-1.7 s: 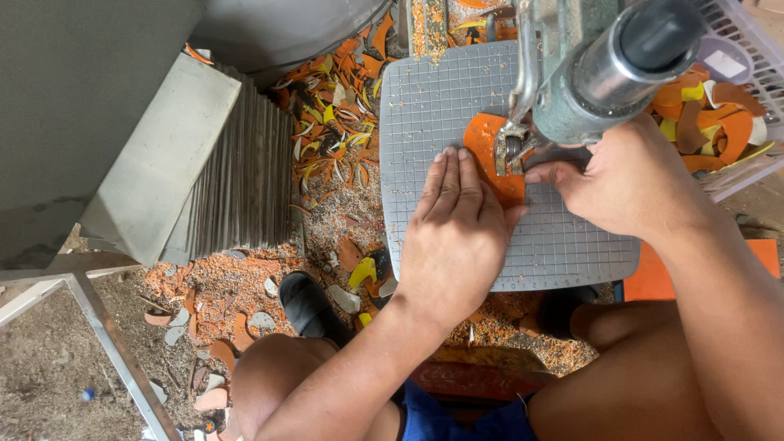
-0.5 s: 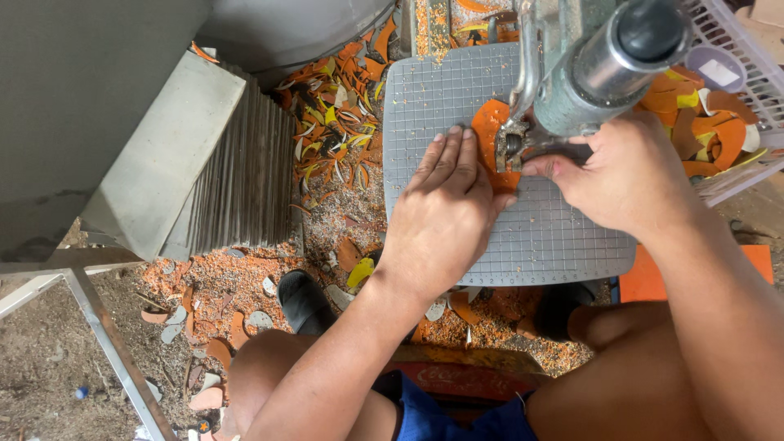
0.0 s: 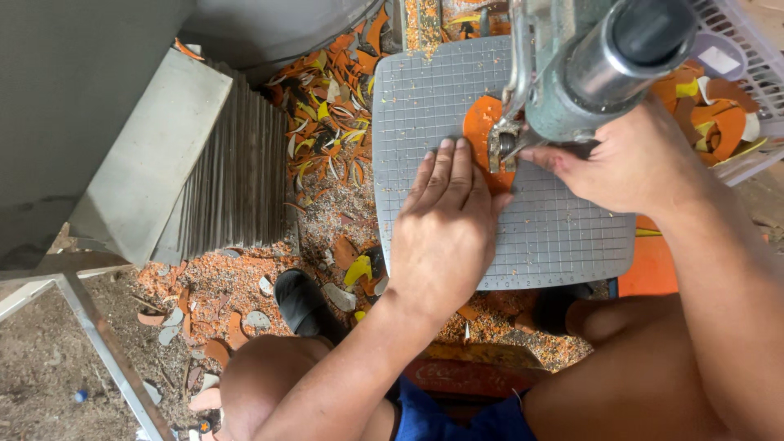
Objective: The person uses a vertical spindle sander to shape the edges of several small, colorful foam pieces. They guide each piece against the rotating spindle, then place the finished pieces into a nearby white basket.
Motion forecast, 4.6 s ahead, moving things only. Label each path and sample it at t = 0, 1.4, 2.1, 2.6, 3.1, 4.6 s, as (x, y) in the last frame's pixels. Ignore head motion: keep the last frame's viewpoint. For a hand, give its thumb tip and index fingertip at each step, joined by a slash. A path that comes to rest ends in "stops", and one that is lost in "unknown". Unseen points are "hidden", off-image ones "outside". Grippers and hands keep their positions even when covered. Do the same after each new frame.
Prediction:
curved orange foam piece: (483, 137) (491, 119) (487, 117) (489, 111) (491, 103) (726, 75)
left hand: (507, 196)/(474, 161) (489, 185)/(477, 148) (487, 174)/(472, 139) (469, 180)/(481, 147) (469, 168)/(480, 137) (400, 211)/(390, 193)
right hand: (533, 159)/(534, 125) (533, 152)/(542, 141) (535, 145)/(542, 132) (534, 145)/(534, 127) (538, 141)/(538, 126) (681, 84)/(716, 66)

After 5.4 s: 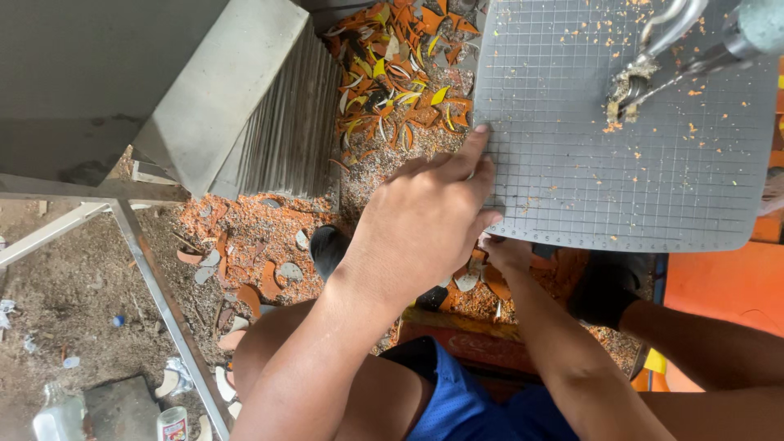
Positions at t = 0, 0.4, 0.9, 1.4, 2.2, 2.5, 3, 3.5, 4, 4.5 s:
curved orange foam piece: hidden (498, 343) (577, 194) (602, 187) (606, 175) (608, 174) (613, 172) (606, 167) (600, 161) (598, 159)
left hand: (491, 218)/(483, 172) (488, 217)/(481, 177) (532, 224)/(529, 187) (592, 242)/(570, 181) (602, 228)/(577, 166) (599, 222)/(580, 163) (599, 209)/(584, 160) (586, 195)/(578, 148) (580, 186)/(576, 141) (575, 181)/(573, 136)
right hand: (482, 237)/(500, 226) (545, 348)/(532, 338) (602, 277)/(606, 220) (633, 256)/(625, 220) (631, 250)/(626, 210) (632, 245)/(629, 207) (635, 244)/(634, 210) (618, 237)/(617, 203) (600, 229)/(609, 194) (596, 225)/(607, 192)

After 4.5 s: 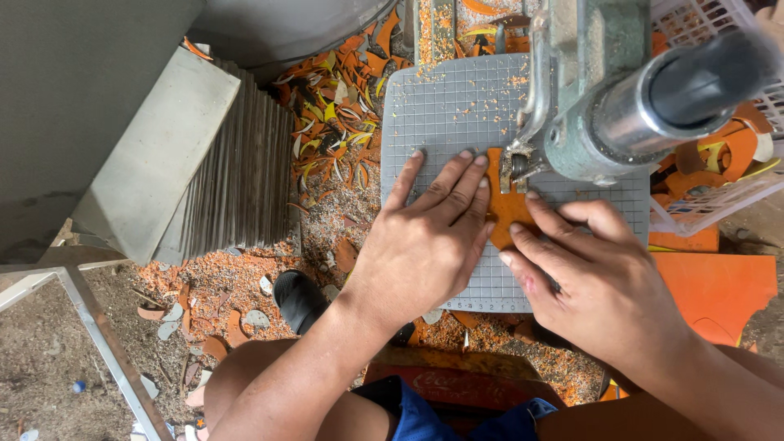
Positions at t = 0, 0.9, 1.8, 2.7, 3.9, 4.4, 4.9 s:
curved orange foam piece: (503, 205) (504, 191) (506, 193) (502, 181) (502, 168) (501, 163) (505, 154)
left hand: (485, 227)/(479, 186) (480, 217)/(486, 175) (519, 249)/(484, 204) (511, 234)/(482, 187) (503, 214)/(485, 164) (503, 205)/(486, 154) (504, 199)/(488, 149)
right hand: (512, 263)/(516, 233) (495, 247)/(510, 223) (545, 248)/(554, 167) (535, 239)/(553, 154) (551, 228)/(566, 173) (555, 227)/(570, 178) (556, 225)/(572, 189)

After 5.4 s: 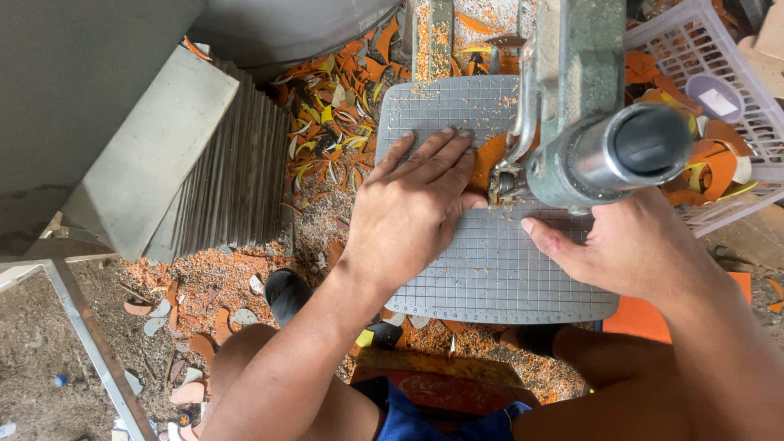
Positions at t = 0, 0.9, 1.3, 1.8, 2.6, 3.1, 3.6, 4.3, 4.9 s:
curved orange foam piece: (486, 160) (491, 148) (490, 148) (496, 140) (708, 48) hidden hidden hidden hidden
left hand: (481, 200)/(469, 156) (481, 191)/(469, 154) (450, 161)/(443, 127) (411, 219)/(398, 201) (351, 266)/(336, 250) (296, 278)/(303, 267) (294, 293)/(282, 264) (415, 320)/(415, 272) (468, 296)/(461, 256)
right hand: (532, 233)/(547, 197) (538, 216)/(549, 185) (576, 156)/(579, 132) (589, 147)/(587, 122) (698, 103)/(707, 87) (445, 328)/(448, 309) (402, 303)/(408, 302) (541, 275)/(514, 255) (517, 322)/(509, 287)

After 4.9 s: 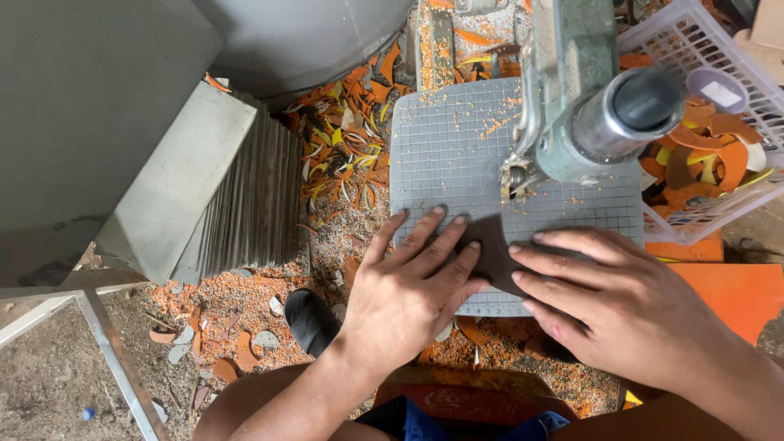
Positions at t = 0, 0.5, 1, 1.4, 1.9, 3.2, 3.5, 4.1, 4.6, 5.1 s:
curved dark brown foam piece: (492, 251) (509, 239) (509, 236) (511, 236) (506, 234) (498, 222) (495, 219) (491, 214) (488, 209) (488, 201)
left hand: (482, 289)/(472, 250) (497, 273)/(485, 241) (497, 267)/(485, 236) (497, 264)/(485, 233) (487, 257)/(480, 223) (480, 240)/(478, 202) (475, 234)/(475, 194) (474, 225)/(470, 186) (468, 220)/(466, 183) (471, 211)/(461, 170)
right hand: (534, 314)/(523, 279) (550, 297)/(541, 268) (550, 292)/(541, 265) (550, 289)/(542, 262) (542, 283)/(533, 257) (532, 275)/(523, 247) (525, 271)/(519, 243) (519, 268)/(512, 237) (513, 256)/(510, 242) (505, 251)/(511, 241)

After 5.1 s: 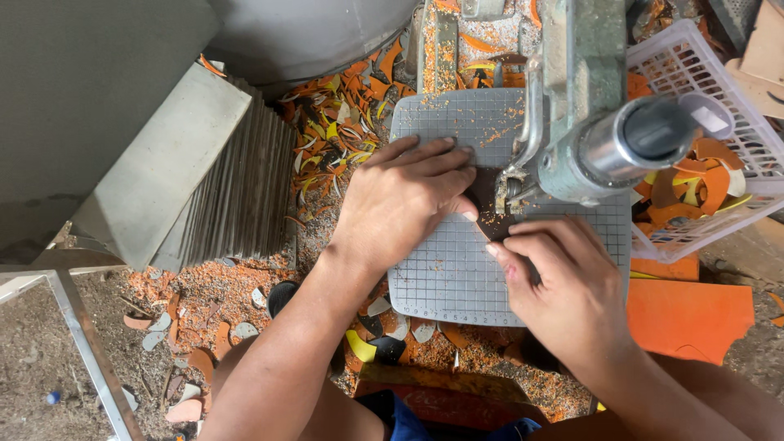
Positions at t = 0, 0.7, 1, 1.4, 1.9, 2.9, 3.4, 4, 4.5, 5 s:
curved dark brown foam piece: (489, 205) (490, 205) (493, 203) (491, 200) (491, 195) (493, 178) (495, 175) (500, 175) (499, 185) (505, 169)
left hand: (472, 213)/(465, 172) (520, 257)/(479, 224) (517, 255)/(482, 218) (514, 254)/(481, 215) (507, 254)/(477, 213) (492, 242)/(472, 207) (487, 232)/(471, 199) (496, 232)/(501, 150) (492, 248)/(491, 160) (512, 238)/(499, 174)
right hand: (501, 255)/(509, 245) (535, 255)/(548, 202) (531, 255)/(547, 206) (532, 254)/(543, 204) (524, 249)/(541, 210) (513, 240)/(547, 213) (505, 231)/(543, 211) (520, 229)/(563, 173) (525, 245)/(550, 195) (530, 249)/(546, 193)

